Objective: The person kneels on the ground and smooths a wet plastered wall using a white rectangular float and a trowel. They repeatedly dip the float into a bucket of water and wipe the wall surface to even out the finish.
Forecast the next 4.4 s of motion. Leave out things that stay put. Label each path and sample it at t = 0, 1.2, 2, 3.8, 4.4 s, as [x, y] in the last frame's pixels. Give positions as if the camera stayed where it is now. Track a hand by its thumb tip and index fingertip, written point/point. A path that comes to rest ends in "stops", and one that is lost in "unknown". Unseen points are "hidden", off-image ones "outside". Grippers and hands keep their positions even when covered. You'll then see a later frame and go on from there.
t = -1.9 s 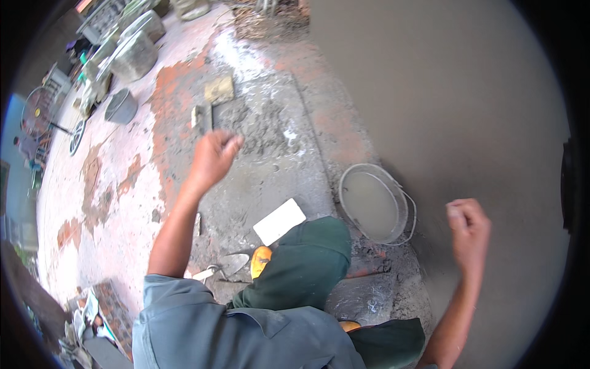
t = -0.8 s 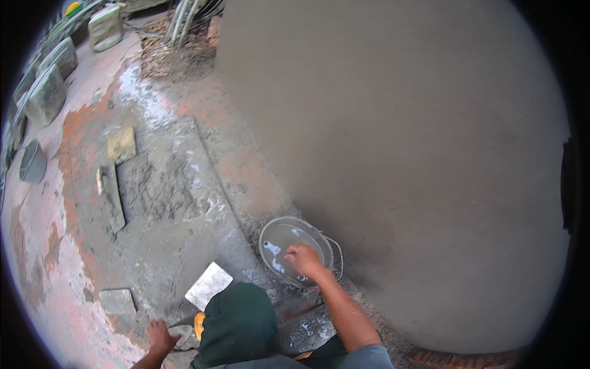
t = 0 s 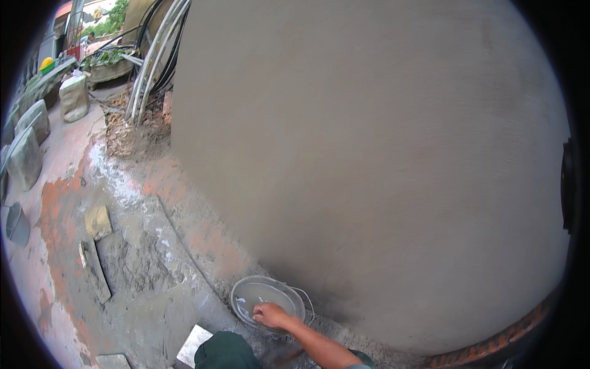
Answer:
white rectangular float: [194, 345] [192, 331] [204, 243] [338, 17] [306, 3]
left hand: outside [193, 335]/[174, 322] [196, 226]/[174, 206] [371, 2]/outside [320, 1]/outside
right hand: [254, 317]/[256, 314] [247, 301]/[252, 310] [329, 315]/[329, 301] [312, 332]/[316, 326] [346, 343]/[353, 340]

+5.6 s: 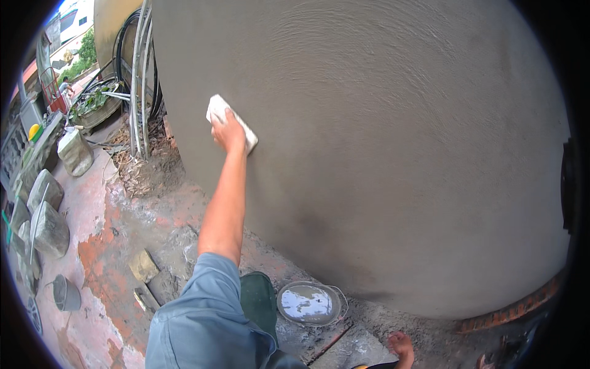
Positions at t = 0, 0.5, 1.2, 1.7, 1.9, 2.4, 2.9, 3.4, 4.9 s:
white rectangular float: [232, 124] [271, 128] [277, 78] [240, 160] [259, 128] [236, 102] [217, 226] [185, 233] [219, 100]
left hand: [226, 102]/[210, 100] [288, 138]/[265, 114] [303, 102]/[273, 84] [238, 146]/[222, 146] [268, 133]/[243, 121] [236, 102]/[212, 92] [211, 216]/[205, 218] [178, 225]/[179, 223] [211, 90]/[200, 84]
right hand: [389, 338]/[389, 337] [386, 336]/[387, 335] [386, 338]/[388, 337] [391, 345]/[392, 342] [390, 340]/[391, 339] [378, 334]/[378, 333] [307, 315]/[312, 313] [259, 111]/[264, 103] [327, 329]/[345, 329]

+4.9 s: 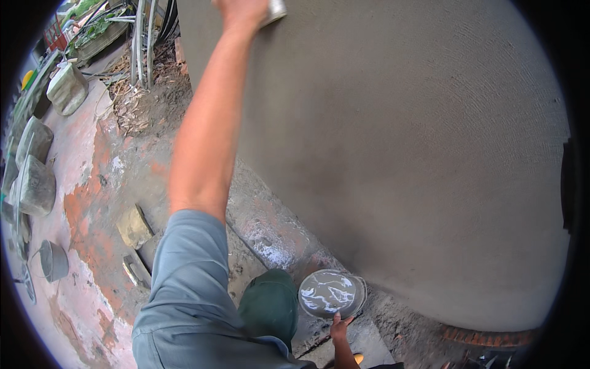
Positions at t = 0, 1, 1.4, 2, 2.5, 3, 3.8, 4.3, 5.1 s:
white rectangular float: [273, 9] [259, 121] [246, 136] [253, 151] [261, 140] [250, 179] [283, 183] [265, 167] [277, 178]
left hand: outside [261, 107]/[245, 104] [245, 121]/[235, 121] [254, 138]/[244, 137] [265, 137]/[246, 133] [251, 176]/[243, 174] [282, 182]/[269, 177] [266, 163]/[259, 160] [282, 177]/[266, 171]
right hand: [336, 314]/[352, 316] [336, 316]/[353, 315] [337, 316]/[353, 316] [337, 317]/[353, 317] [356, 311]/[364, 307] [353, 317]/[363, 310] stops

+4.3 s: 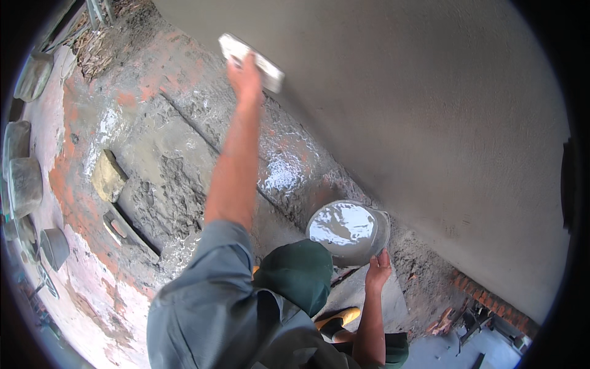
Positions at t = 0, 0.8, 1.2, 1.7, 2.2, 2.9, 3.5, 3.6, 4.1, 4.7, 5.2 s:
white rectangular float: [252, 63] [268, 73] [317, 77] [330, 64] [335, 48] [258, 56] [261, 65] [261, 68] [264, 76] outside [441, 9]
grey water bucket with wire handle: [348, 233] [348, 233] [344, 230] [351, 238] [385, 274] [397, 301] stops
left hand: [252, 57]/[244, 56] [274, 70]/[253, 67] [322, 78]/[280, 66] [341, 70]/[293, 51] [357, 45]/[293, 20] [253, 38]/[252, 43] unknown
right hand: [372, 258]/[382, 248] [374, 253]/[379, 247] [386, 251]/[388, 250] [406, 250]/[398, 249] [430, 280]/[422, 283] [430, 313]/[425, 312] [425, 325]/[420, 321] [424, 328]/[419, 322] [424, 327]/[419, 321] [419, 325]/[417, 323] [419, 327]/[415, 325]

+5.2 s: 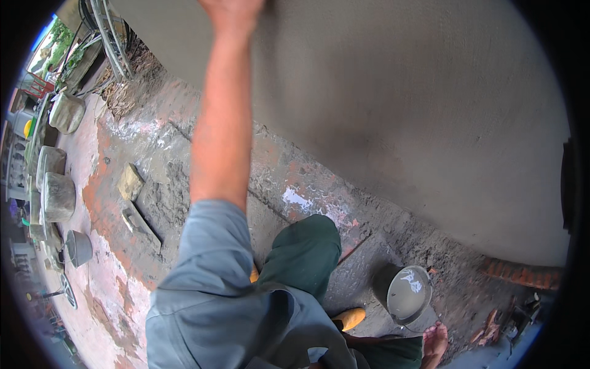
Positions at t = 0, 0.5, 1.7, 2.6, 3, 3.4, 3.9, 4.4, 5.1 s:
white rectangular float: [233, 5] [285, 24] [278, 134] [323, 157] [317, 89] [289, 124] [237, 113] [274, 143] [293, 106]
left hand: outside [265, 8]/[228, 2] [279, 129]/[274, 131] [319, 148]/[319, 152] [333, 95]/[296, 88] [291, 114]/[277, 118] [235, 109]/[236, 106] [265, 143]/[273, 138] [310, 118]/[272, 103]

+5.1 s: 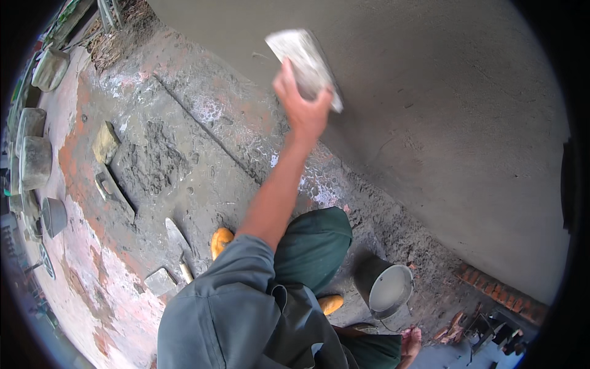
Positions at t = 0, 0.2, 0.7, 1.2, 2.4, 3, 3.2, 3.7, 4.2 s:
white rectangular float: [304, 69] [265, 75] [270, 79] [260, 84] [288, 43] [421, 84] [349, 77] [378, 72] [331, 139]
left hand: [322, 87]/[280, 62] [273, 65]/[250, 65] [271, 63]/[260, 63] [264, 76]/[265, 82] [326, 54]/[282, 48] [454, 160]/[454, 116] [402, 135]/[365, 96] [451, 147]/[405, 101] [350, 142]/[344, 145]
right hand: [417, 327]/[413, 325] [416, 326]/[412, 324] [418, 326]/[414, 324] [414, 329]/[411, 327] [410, 325]/[408, 323] [408, 325]/[406, 324] stops

